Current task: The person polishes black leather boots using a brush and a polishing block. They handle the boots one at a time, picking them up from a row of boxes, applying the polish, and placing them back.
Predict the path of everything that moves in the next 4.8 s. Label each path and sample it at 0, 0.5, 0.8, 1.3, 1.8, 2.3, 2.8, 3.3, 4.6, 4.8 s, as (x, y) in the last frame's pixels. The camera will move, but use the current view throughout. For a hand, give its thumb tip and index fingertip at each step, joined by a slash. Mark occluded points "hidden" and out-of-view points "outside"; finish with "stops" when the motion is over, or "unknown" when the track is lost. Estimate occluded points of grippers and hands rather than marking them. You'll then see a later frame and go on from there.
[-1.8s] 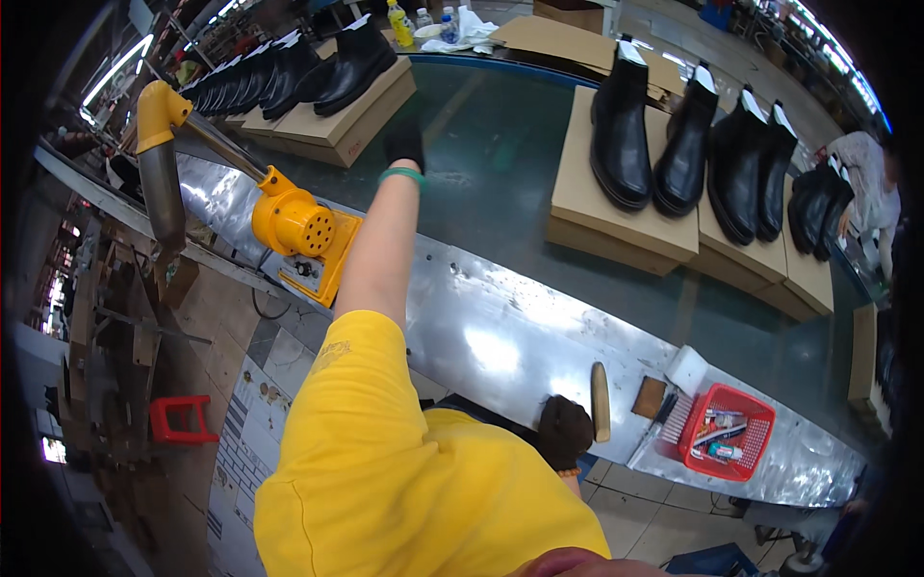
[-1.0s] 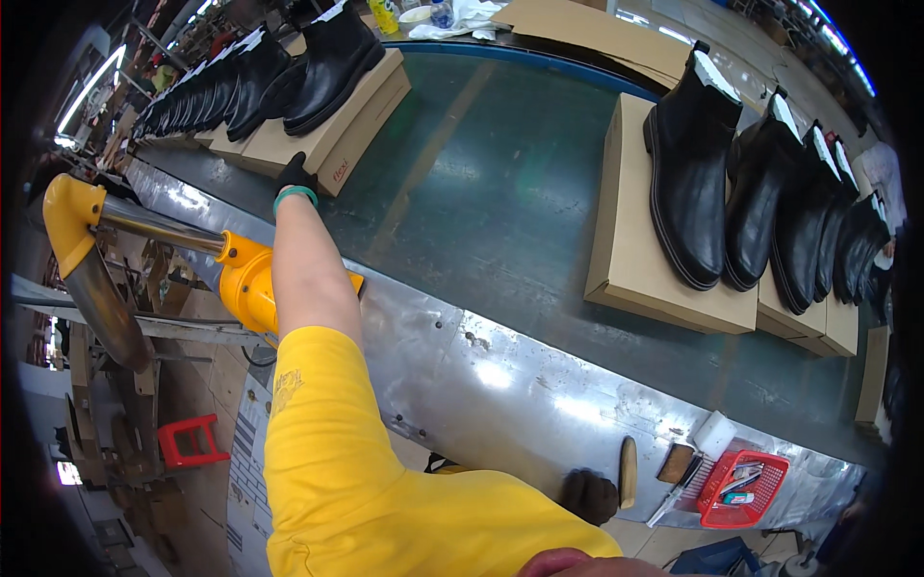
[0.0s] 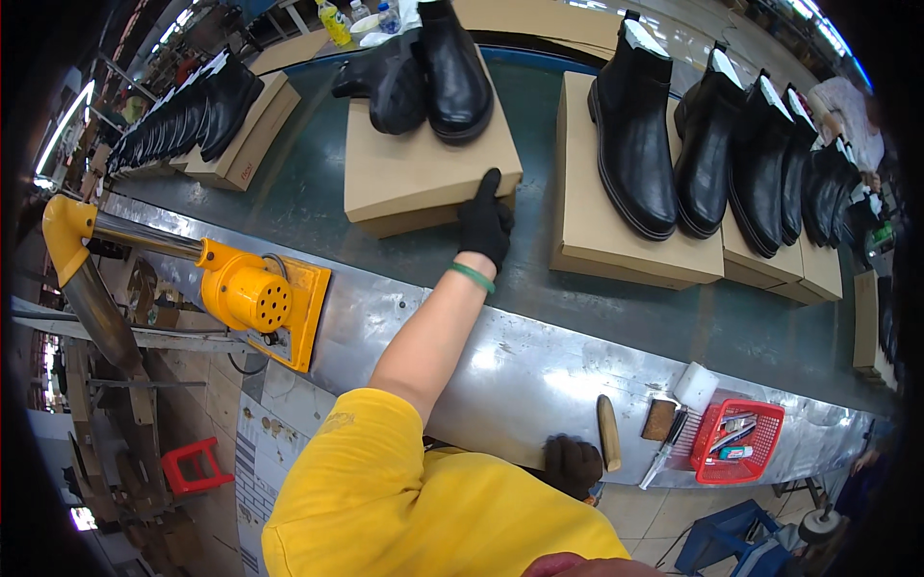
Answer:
black leather ankle boot: (387, 84) (444, 85) (444, 85) (450, 86) (416, 135) (482, 317) (479, 381) (480, 393) (485, 381) (497, 385)
black leather ankle boot: (453, 75) (542, 108) stops
cardboard shoe box: (430, 151) (538, 199) stops
left hand: (493, 169)/(490, 193) (519, 236)/(529, 242) (408, 108)/(426, 122) (447, 74)/(450, 77) (409, 162)/(426, 138) (488, 324)/(478, 294) (473, 388)/(480, 356) (507, 417)/(518, 410) (507, 441)/(517, 417) (506, 426)/(514, 401)
right hand: (552, 448)/(558, 444) (558, 445)/(559, 439) (556, 444)/(558, 440) (555, 440)/(558, 439) (555, 438)/(560, 437) (541, 438)/(593, 368) (536, 474)/(591, 407) (547, 501)/(587, 422) (537, 490)/(576, 423) (549, 481)/(590, 418)

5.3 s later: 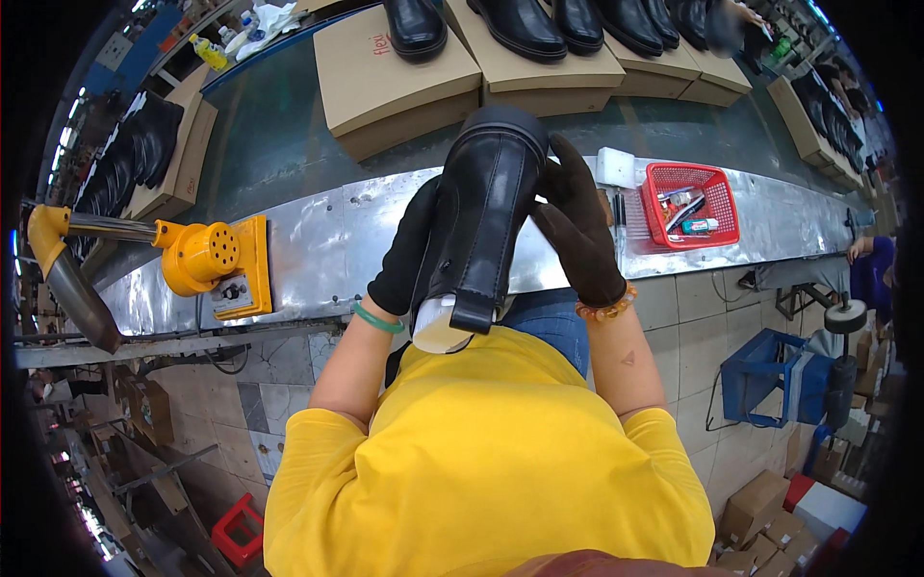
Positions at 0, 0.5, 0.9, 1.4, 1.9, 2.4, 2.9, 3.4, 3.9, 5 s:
black leather ankle boot: (479, 216) (443, 196) (416, 185) (221, 342) (187, 381) (188, 380) (196, 387) (294, 271) (471, 179) (492, 184)
wooden polishing stick: hidden hidden hidden (562, 216) (565, 212) (564, 216) (568, 213) (573, 212) (559, 129) (621, 138)
left hand: (436, 207)/(456, 191) (437, 242)/(446, 205) (408, 227)/(397, 201) (230, 379)/(211, 364) (191, 398)/(180, 394) (193, 400)/(181, 397) (205, 400)/(192, 396) (299, 318)/(277, 297) (444, 237)/(449, 224) (425, 223)/(422, 195)
right hand: (537, 213)/(552, 137) (509, 198)/(532, 127) (505, 202)/(522, 133) (557, 233)/(559, 199) (557, 227)/(564, 199) (553, 227)/(569, 214) (557, 223)/(570, 207) (565, 204)/(572, 176) (546, 135)/(547, 115) (619, 115)/(595, 123)

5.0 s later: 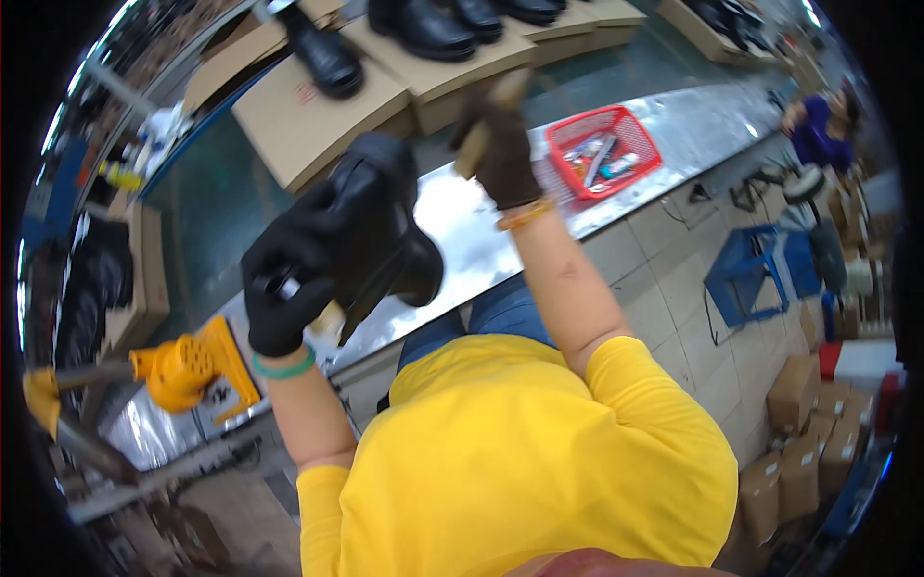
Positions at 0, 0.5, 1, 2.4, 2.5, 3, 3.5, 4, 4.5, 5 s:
black leather ankle boot: (375, 228) (367, 234) (376, 222) (375, 211) (374, 208) (374, 215) (359, 215) (357, 212) (341, 234) (396, 194)
wooden polishing stick: (489, 124) (400, 106) (384, 107) (378, 75) (414, 78) (404, 75) (412, 92) (436, 100) (438, 196) (445, 218)
left hand: (331, 288)/(321, 263) (367, 310)/(350, 283) (384, 317)/(366, 293) (359, 280)/(348, 260) (354, 269)/(343, 249) (347, 274)/(334, 259) (323, 229)/(316, 219) (311, 231)/(303, 220) (299, 288)/(290, 275) (440, 303)/(433, 245)
right hand: (475, 105)/(459, 122) (494, 28)/(418, 55) (443, 33)/(403, 70) (394, 42)/(371, 83) (459, 32)/(416, 63) (415, 42)/(387, 85) (440, 47)/(410, 72) (465, 59)/(426, 74) (437, 205)/(436, 178) (425, 143)/(410, 131)

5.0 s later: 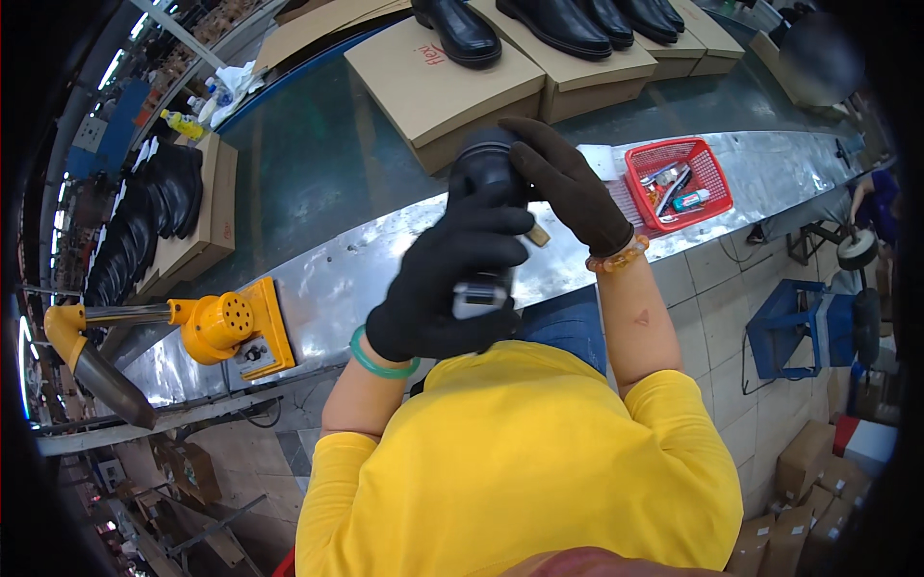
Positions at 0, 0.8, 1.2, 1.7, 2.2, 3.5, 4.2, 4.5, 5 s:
black leather ankle boot: (485, 195) (580, 253) (549, 260) (560, 257) (566, 258) (454, 224) (455, 35) (461, 25) (471, 22)
wooden polishing stick: (534, 232) (534, 232) (534, 232) (534, 232) (534, 232) (534, 232) (522, 217) (533, 217) (531, 214)
left hand: (511, 314)/(519, 258) (505, 292)/(456, 213) (474, 270)/(392, 169) (507, 267)/(478, 167) (463, 187)/(475, 160) (435, 264)/(463, 237) (457, 54)/(397, 38) (482, 92)/(450, 54) (475, 202)/(456, 173)
right hand: (520, 147)/(504, 130) (655, 184)/(627, 181) (650, 227)/(621, 221) (623, 263)/(605, 248) (622, 275)/(584, 278) (540, 185)/(527, 152) (515, 265)/(510, 246) (523, 254)/(519, 240) (538, 247)/(531, 229)

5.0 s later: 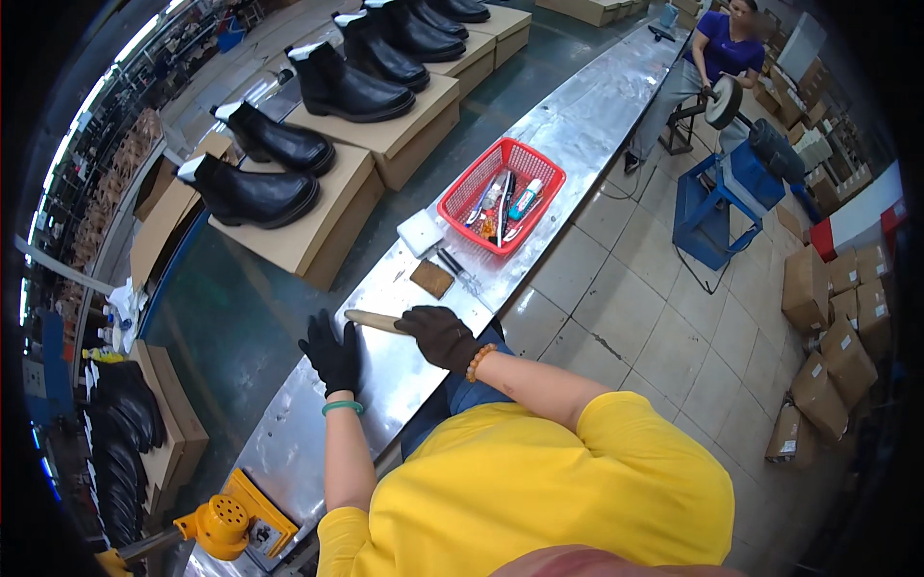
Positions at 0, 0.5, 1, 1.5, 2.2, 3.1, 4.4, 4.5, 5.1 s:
wooden polishing stick: (384, 322) (384, 320) (385, 316) (390, 327) (387, 336) (387, 334) (391, 339) (391, 339) (398, 343)
left hand: (351, 326)/(324, 309) (363, 338)/(339, 321) (365, 337)/(342, 321) (365, 338)/(346, 318) (364, 346)/(352, 335) (371, 346)/(351, 331) (377, 349)/(358, 334) (376, 348)/(358, 334) (384, 352)/(373, 343)

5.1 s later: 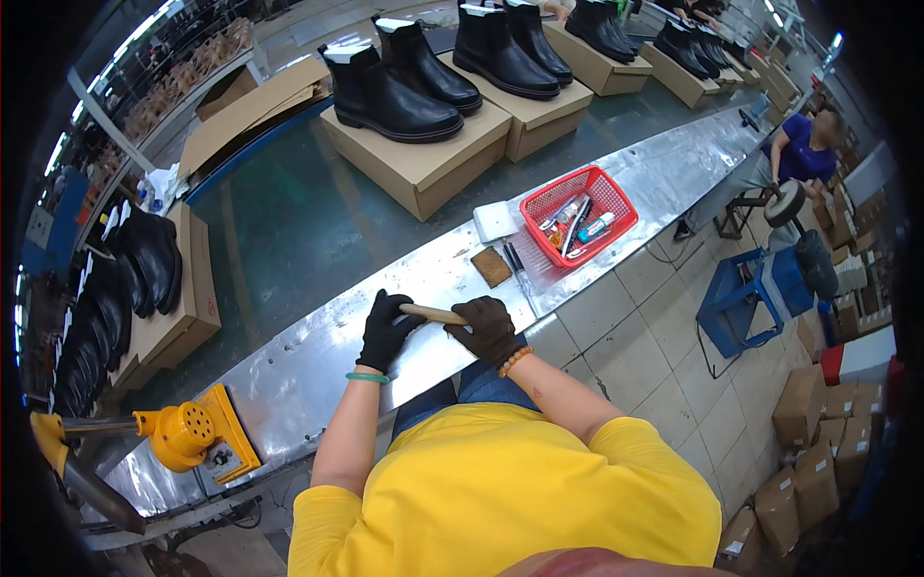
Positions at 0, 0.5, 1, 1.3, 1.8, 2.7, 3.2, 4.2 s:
wooden polishing stick: (436, 314) (446, 317) (451, 308) (448, 311) (462, 315) (443, 320) (437, 323) (457, 318)
left hand: (420, 318)/(411, 307) (413, 303)/(430, 307) (437, 327)/(435, 314) (436, 326)/(434, 315) (439, 330)/(439, 312) (437, 329)/(438, 317) (438, 332)/(439, 313) (231, 298)/(218, 298)

